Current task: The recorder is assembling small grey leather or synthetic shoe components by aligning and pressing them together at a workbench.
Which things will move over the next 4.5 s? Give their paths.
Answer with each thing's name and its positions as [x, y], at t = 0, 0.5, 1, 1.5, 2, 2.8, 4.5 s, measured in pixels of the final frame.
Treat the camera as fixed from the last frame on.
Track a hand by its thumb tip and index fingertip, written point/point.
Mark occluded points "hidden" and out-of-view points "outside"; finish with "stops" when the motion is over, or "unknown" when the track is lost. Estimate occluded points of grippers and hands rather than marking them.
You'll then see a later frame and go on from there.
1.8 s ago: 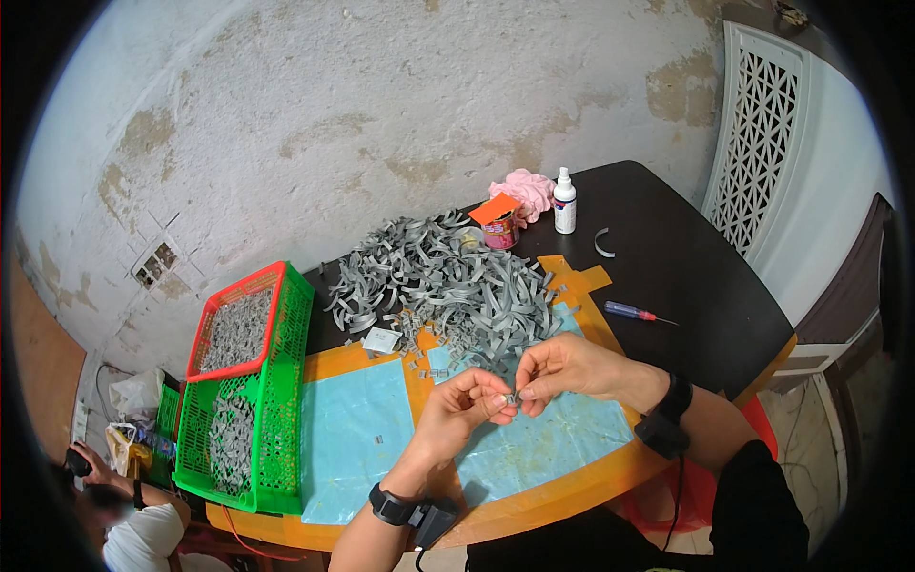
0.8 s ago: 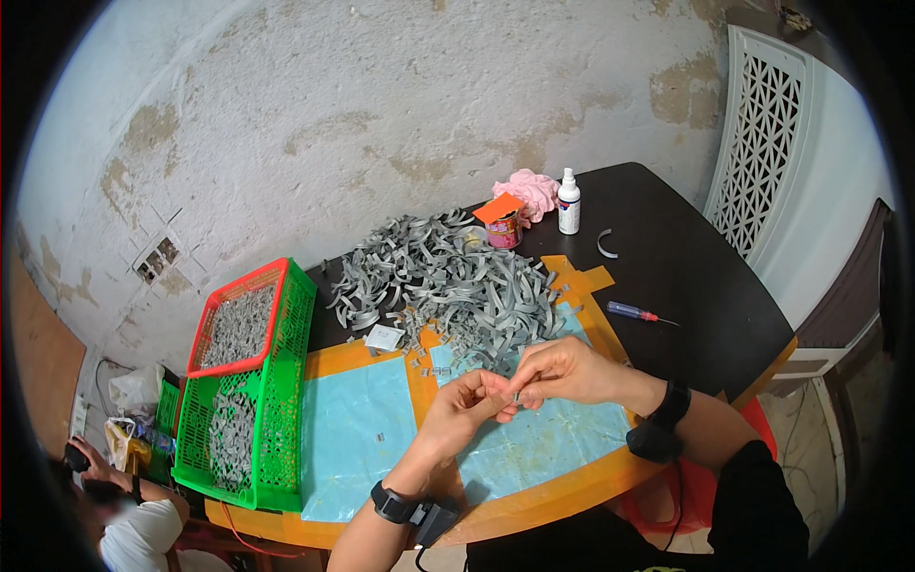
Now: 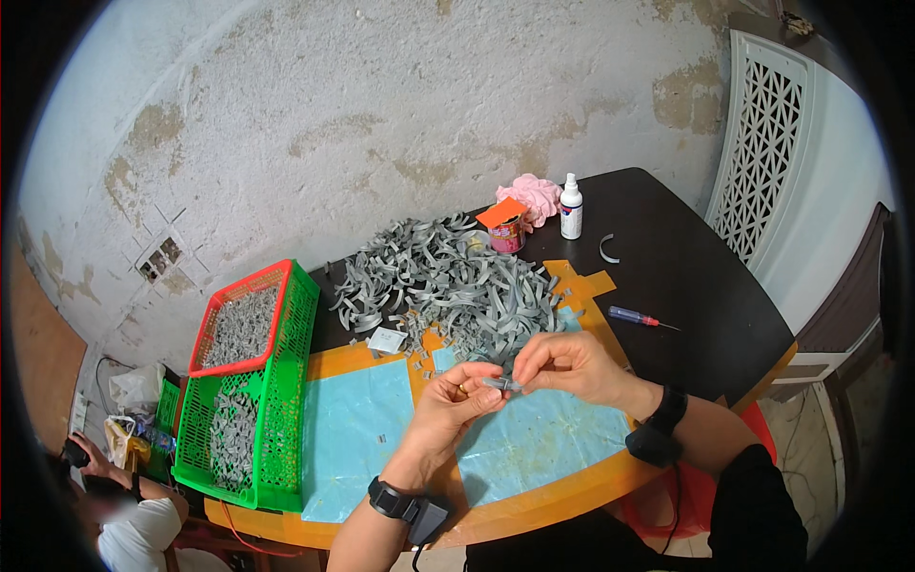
grey strap with small buckle: [500, 383] [506, 380] [518, 393] [517, 402] [509, 399] [518, 401] [509, 396]
left hand: [493, 385]/[498, 371] [501, 385]/[503, 378] [510, 400]/[507, 394] [513, 403]/[510, 397] [518, 406]/[507, 381] [518, 409]/[516, 392] [522, 407]/[515, 391]

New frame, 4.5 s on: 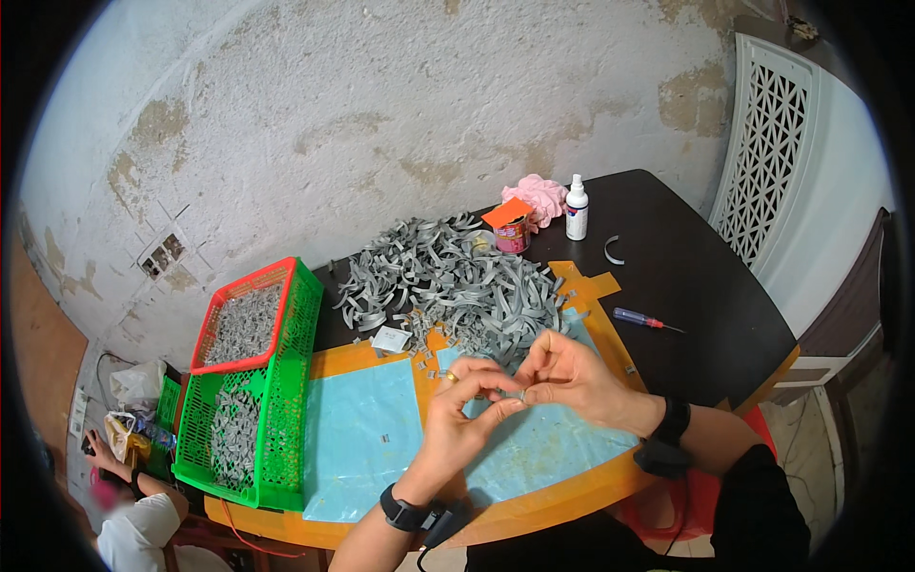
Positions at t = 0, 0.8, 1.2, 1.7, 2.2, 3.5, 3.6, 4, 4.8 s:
grey strap with small buckle: [515, 396] [522, 404] [518, 400] [520, 399] [357, 344] hidden hidden hidden hidden
grey leather strip: hidden hidden hidden hidden [542, 359] [540, 366] [528, 369] [516, 382] [516, 376]
left hand: [527, 408]/[520, 391] [522, 411]/[513, 407] [520, 408]/[509, 400] [518, 402]/[515, 396] [351, 342]/[351, 349] [470, 396]/[467, 388] [469, 389]/[467, 383] [497, 377]/[508, 382] [502, 390]/[501, 368]
right hand: [531, 396]/[539, 369] [533, 403]/[532, 381] [536, 395]/[532, 376] [534, 402]/[530, 376] [543, 372]/[540, 357] [541, 373]/[535, 366] [539, 373]/[533, 365] [537, 375]/[528, 371] [532, 378]/[529, 374]

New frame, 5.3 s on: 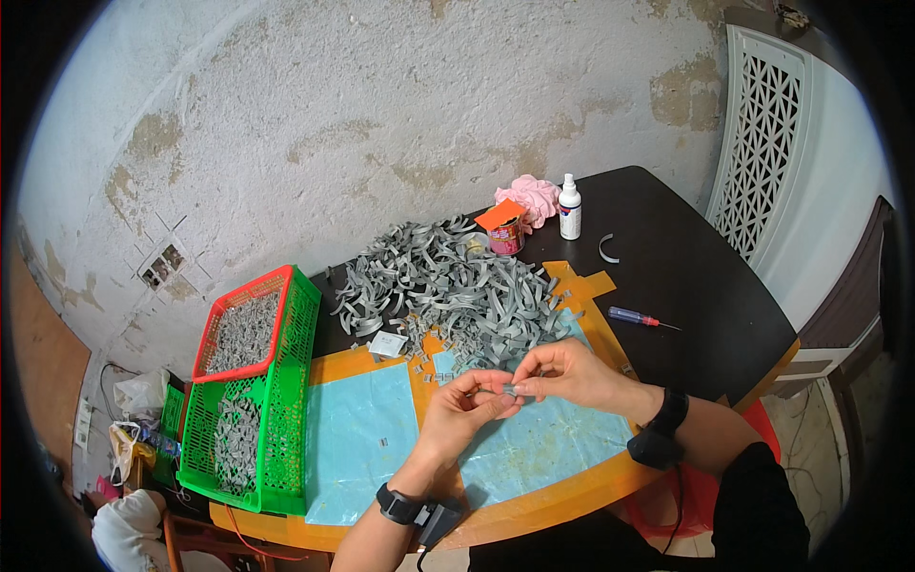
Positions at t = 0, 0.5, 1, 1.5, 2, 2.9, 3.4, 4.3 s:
small metal buckle: [506, 389] [502, 382] [506, 388] [512, 389] [517, 389] [513, 396] [504, 390] [517, 404]
left hand: [508, 397]/[510, 381] [496, 383]/[501, 379] [498, 392]/[506, 376] [507, 396]/[513, 377] [515, 400]/[520, 375] [515, 402]/[522, 382] [496, 389]/[504, 379] [515, 403]/[516, 395]

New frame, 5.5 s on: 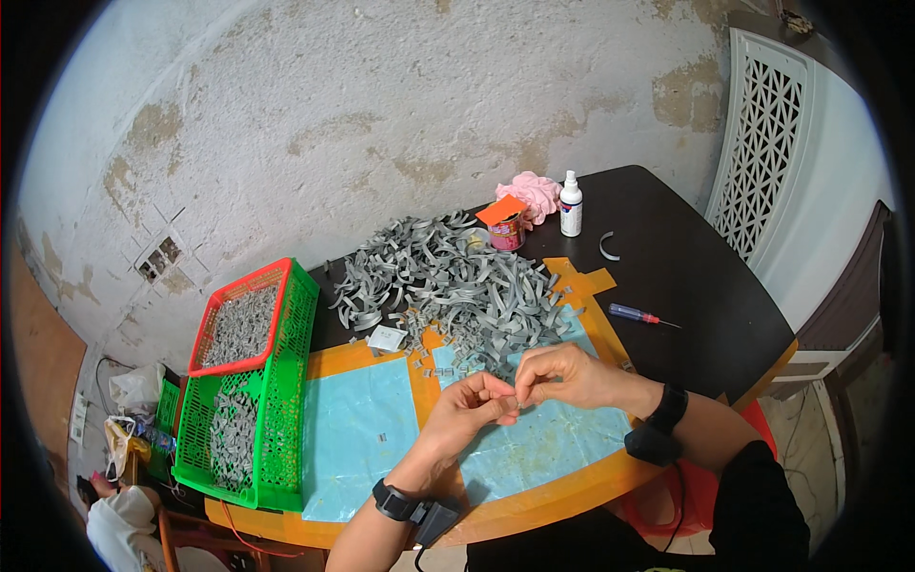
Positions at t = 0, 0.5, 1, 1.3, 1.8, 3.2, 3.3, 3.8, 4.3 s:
grey leather strip: [516, 405] [513, 398] [512, 394] [513, 394] [508, 382] [503, 393] [505, 395] [509, 392] [513, 385]
right hand: [528, 400]/[528, 399] [535, 401]/[536, 395] [526, 400]/[525, 391] [524, 395]/[526, 386] [526, 389]/[527, 376] [530, 394]/[529, 389] [527, 394]/[525, 386] [523, 389]/[517, 382] [526, 386]/[521, 374]

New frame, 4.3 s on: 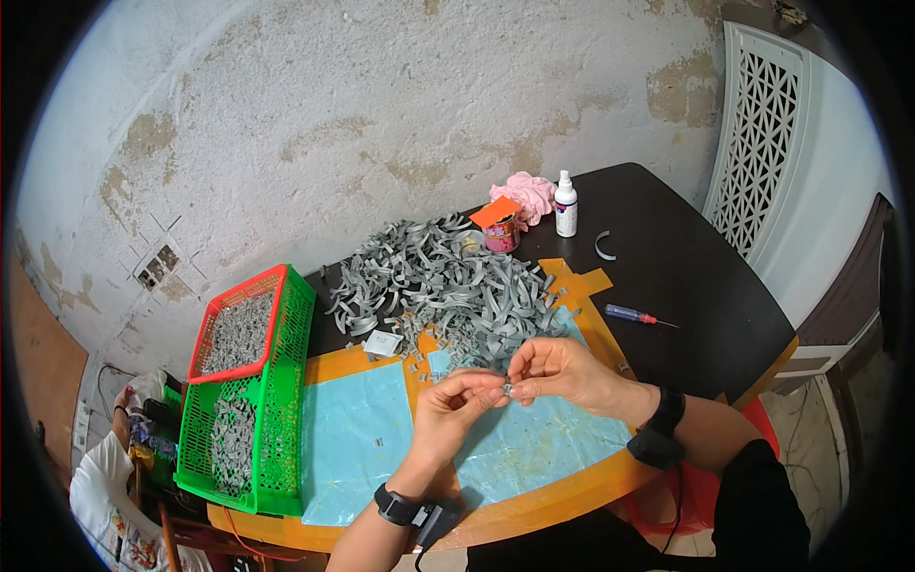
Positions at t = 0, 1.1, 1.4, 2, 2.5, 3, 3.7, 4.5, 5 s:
left hand: [502, 396]/[504, 381] [504, 403]/[505, 389] [508, 405]/[509, 390] [515, 410]/[515, 396] [508, 400]/[505, 385] [512, 406]/[507, 390] [513, 407]/[508, 403] [494, 387]/[498, 389] [503, 397]/[504, 391]

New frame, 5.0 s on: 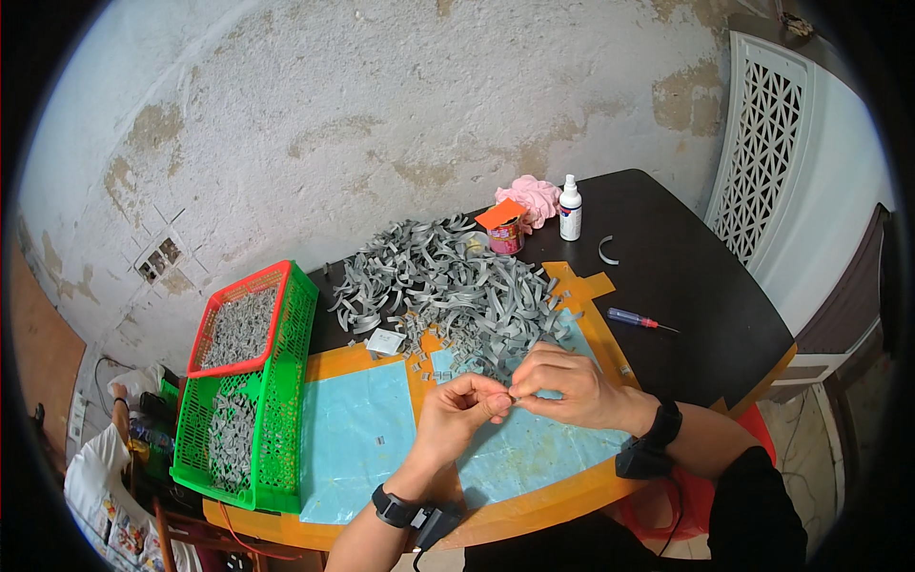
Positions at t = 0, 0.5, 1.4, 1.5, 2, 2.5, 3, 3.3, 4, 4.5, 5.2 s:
grey leather strip: hidden hidden [521, 362] [521, 362] [513, 380] [519, 369] [509, 376] [512, 378] [509, 388] [508, 391] [508, 396]
small metal buckle: hidden hidden [493, 403] [493, 401] [494, 394] [496, 386] [498, 378] [499, 386] [503, 388] [505, 389] [506, 396]
left hand: [506, 398]/[507, 391] [235, 368]/[240, 360] [490, 405]/[487, 394] [489, 405]/[487, 394] [504, 397]/[505, 390] [492, 384]/[497, 374] [492, 384]/[490, 374] [504, 399]/[500, 380] [511, 402]/[504, 379] [513, 400]/[508, 380] [515, 407]/[511, 385]
right hand: [525, 398]/[524, 392] [552, 365]/[542, 353] [532, 364]/[527, 359] [532, 365]/[527, 360] [531, 369]/[526, 363] [530, 366]/[519, 363] [531, 373]/[523, 369] [531, 378]/[525, 370] [528, 388]/[518, 382] [524, 391]/[516, 382] [525, 397]/[523, 388]

